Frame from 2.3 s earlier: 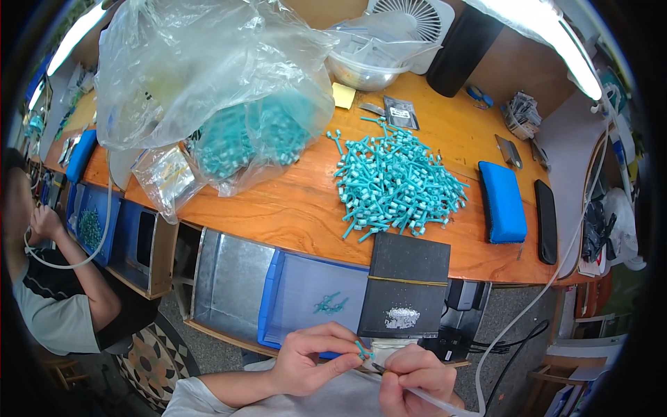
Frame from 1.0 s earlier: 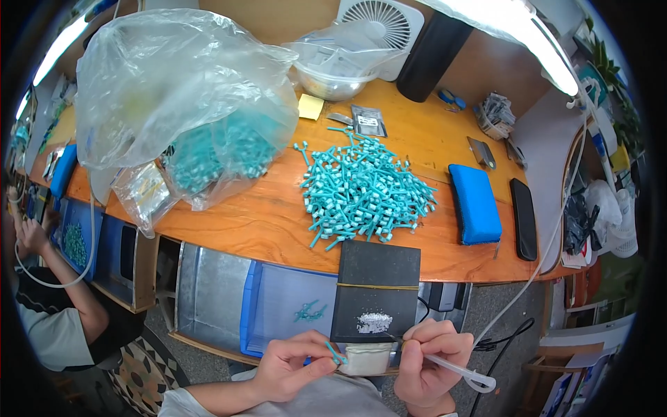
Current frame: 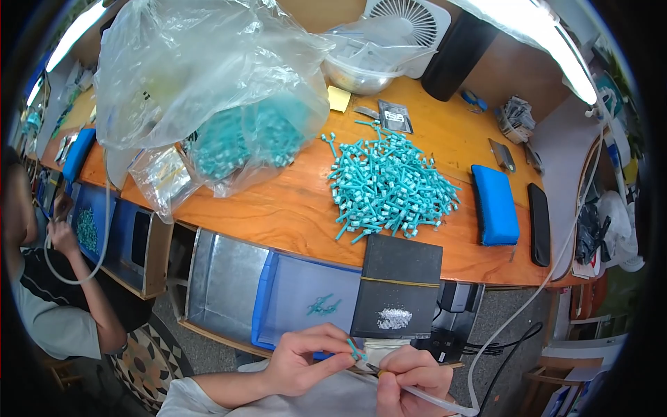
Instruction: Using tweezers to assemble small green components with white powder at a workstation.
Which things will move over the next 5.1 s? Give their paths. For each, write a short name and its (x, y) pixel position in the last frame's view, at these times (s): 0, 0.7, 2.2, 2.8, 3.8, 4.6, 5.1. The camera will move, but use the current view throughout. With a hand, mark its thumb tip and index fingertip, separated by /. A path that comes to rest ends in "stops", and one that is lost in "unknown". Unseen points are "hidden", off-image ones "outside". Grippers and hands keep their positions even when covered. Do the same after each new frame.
tweezer tool with clear tube: (398, 384) (446, 352) (397, 385) (443, 352) (386, 391) (392, 392) (395, 392)
right hand: (380, 377)/(397, 380) (435, 341)/(451, 344) (379, 379)/(396, 383) (432, 340)/(450, 341) (372, 386)/(391, 392) (372, 386)/(392, 390) (375, 384)/(396, 388)

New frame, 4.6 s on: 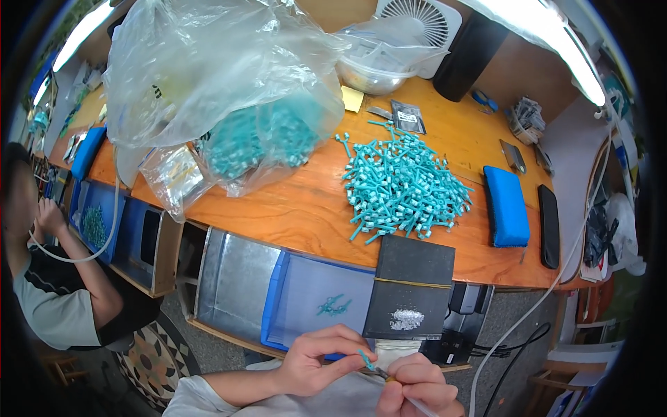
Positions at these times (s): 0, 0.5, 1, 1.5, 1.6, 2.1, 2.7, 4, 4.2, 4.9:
tweezer tool with clear tube: (403, 393) (406, 393) (408, 392) (413, 390) (413, 389) (414, 388) (452, 359) (419, 372) stops
small teal stemmed component: (366, 359) (368, 359) (370, 359) (378, 356) (379, 355) (379, 354) (368, 349) (373, 347) stops
right hand: (384, 387)/(403, 391) (386, 386)/(407, 390) (389, 386)/(410, 387) (395, 386)/(417, 386) (396, 385)/(420, 384) (397, 382)/(422, 382) (440, 351)/(458, 353) (404, 365)/(424, 363) stops

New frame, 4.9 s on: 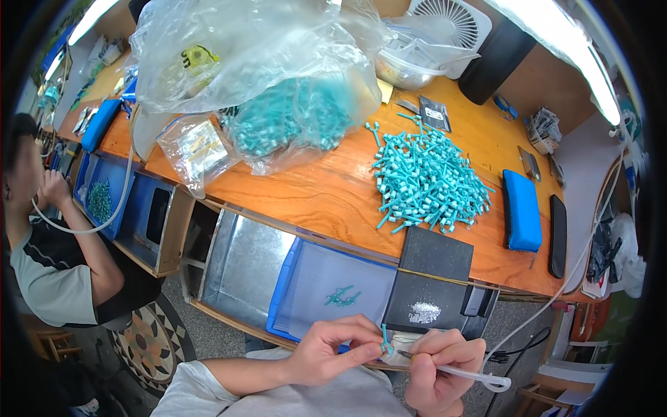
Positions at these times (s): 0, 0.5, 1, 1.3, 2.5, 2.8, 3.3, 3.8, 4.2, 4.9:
tweezer tool with clear tube: (434, 366) (466, 351) (463, 351) (446, 379) (400, 391) (403, 391) (403, 391) (403, 391) (403, 390) (455, 358)
small teal stemmed component: (386, 340) (379, 341) (371, 348) (368, 353) (361, 357) stops
right hand: (417, 358)/(440, 358) (459, 339)/(474, 344) (453, 336)/(471, 342) (427, 372)/(449, 374) (387, 385)/(401, 393) (390, 387)/(409, 393) (388, 386)/(405, 393) (389, 386)/(405, 393) (389, 384)/(406, 392) (441, 343)/(466, 347)

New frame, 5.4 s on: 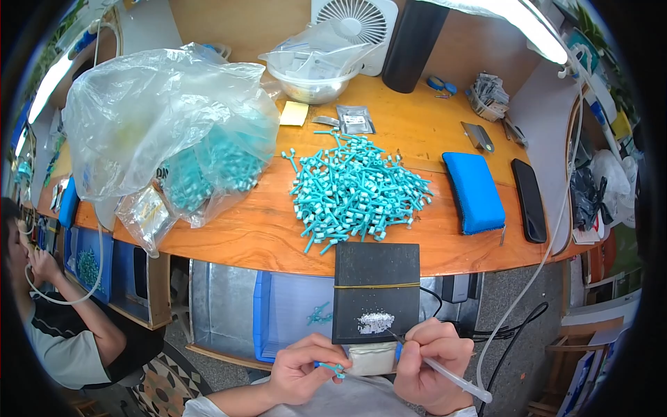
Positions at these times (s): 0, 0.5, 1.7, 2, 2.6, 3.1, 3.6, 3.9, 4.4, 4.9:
tweezer tool with clear tube: (421, 357) (382, 397) (428, 354) (426, 355) (383, 396) (375, 397) (411, 389) (432, 350) (431, 347) (443, 363)
small teal stemmed component: (332, 368) (334, 370) (335, 369) (335, 368) (335, 369) (334, 370) (335, 365) (298, 344) hidden hidden
left hand: (334, 367)/(346, 361) (337, 369)/(347, 362) (335, 368)/(346, 363) (335, 368)/(348, 363) (338, 368)/(348, 362) (338, 369)/(348, 362) (336, 367)/(346, 361) (295, 352)/(302, 348) (307, 329)/(305, 327) (325, 330)/(319, 330)
right hand: (406, 346)/(429, 345) (365, 392)/(381, 401) (413, 343)/(435, 344) (412, 343)/(434, 344) (367, 392)/(383, 398) (362, 393)/(376, 401) (392, 382)/(415, 382) (419, 339)/(437, 339) (416, 336)/(434, 337) (431, 353)/(450, 352)

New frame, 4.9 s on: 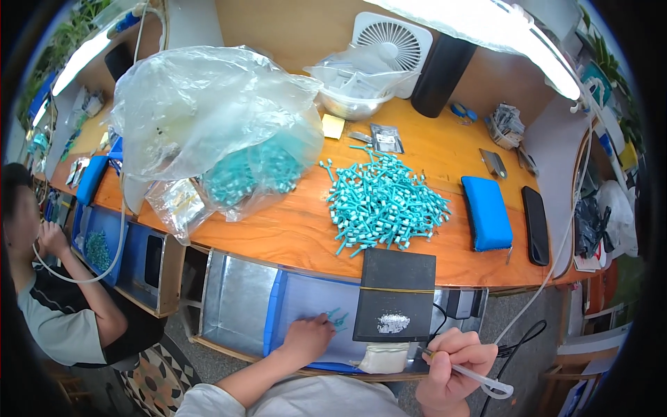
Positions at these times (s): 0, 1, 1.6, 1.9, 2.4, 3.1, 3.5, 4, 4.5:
tweezer tool with clear tube: (450, 365) (456, 375) (436, 371) (425, 369) (424, 380) (426, 380) (422, 377) (406, 377) (407, 377)
small teal stemmed component: hidden hidden (381, 274) (395, 350) (393, 372) (362, 370) (358, 349) stops
left hand: (332, 335)/(325, 334) (332, 220)/(329, 207) (351, 269)/(353, 259) (367, 346)/(379, 342) (384, 378)/(395, 356) (353, 379)/(355, 369) (352, 364)/(361, 356) stops
right hand: (440, 354)/(456, 355) (449, 366)/(461, 369) (420, 368)/(427, 357) (405, 366)/(411, 342) (398, 377)/(405, 364) (399, 381)/(412, 367) (400, 370)/(420, 370) (388, 365)/(407, 378) (390, 368)/(409, 376)

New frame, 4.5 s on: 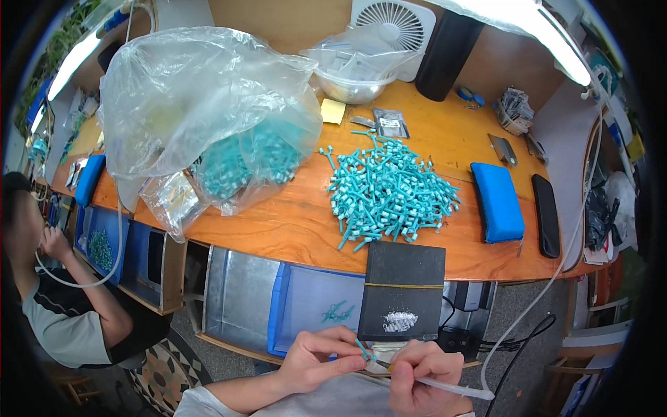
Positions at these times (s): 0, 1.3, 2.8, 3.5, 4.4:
tweezer tool with clear tube: (414, 377) (447, 363) (416, 379) (441, 367) (423, 387)
right hand: (397, 367)/(416, 376) (429, 353)/(450, 358) (397, 366)/(418, 378) (426, 351)/(447, 354) (403, 374)/(425, 386)

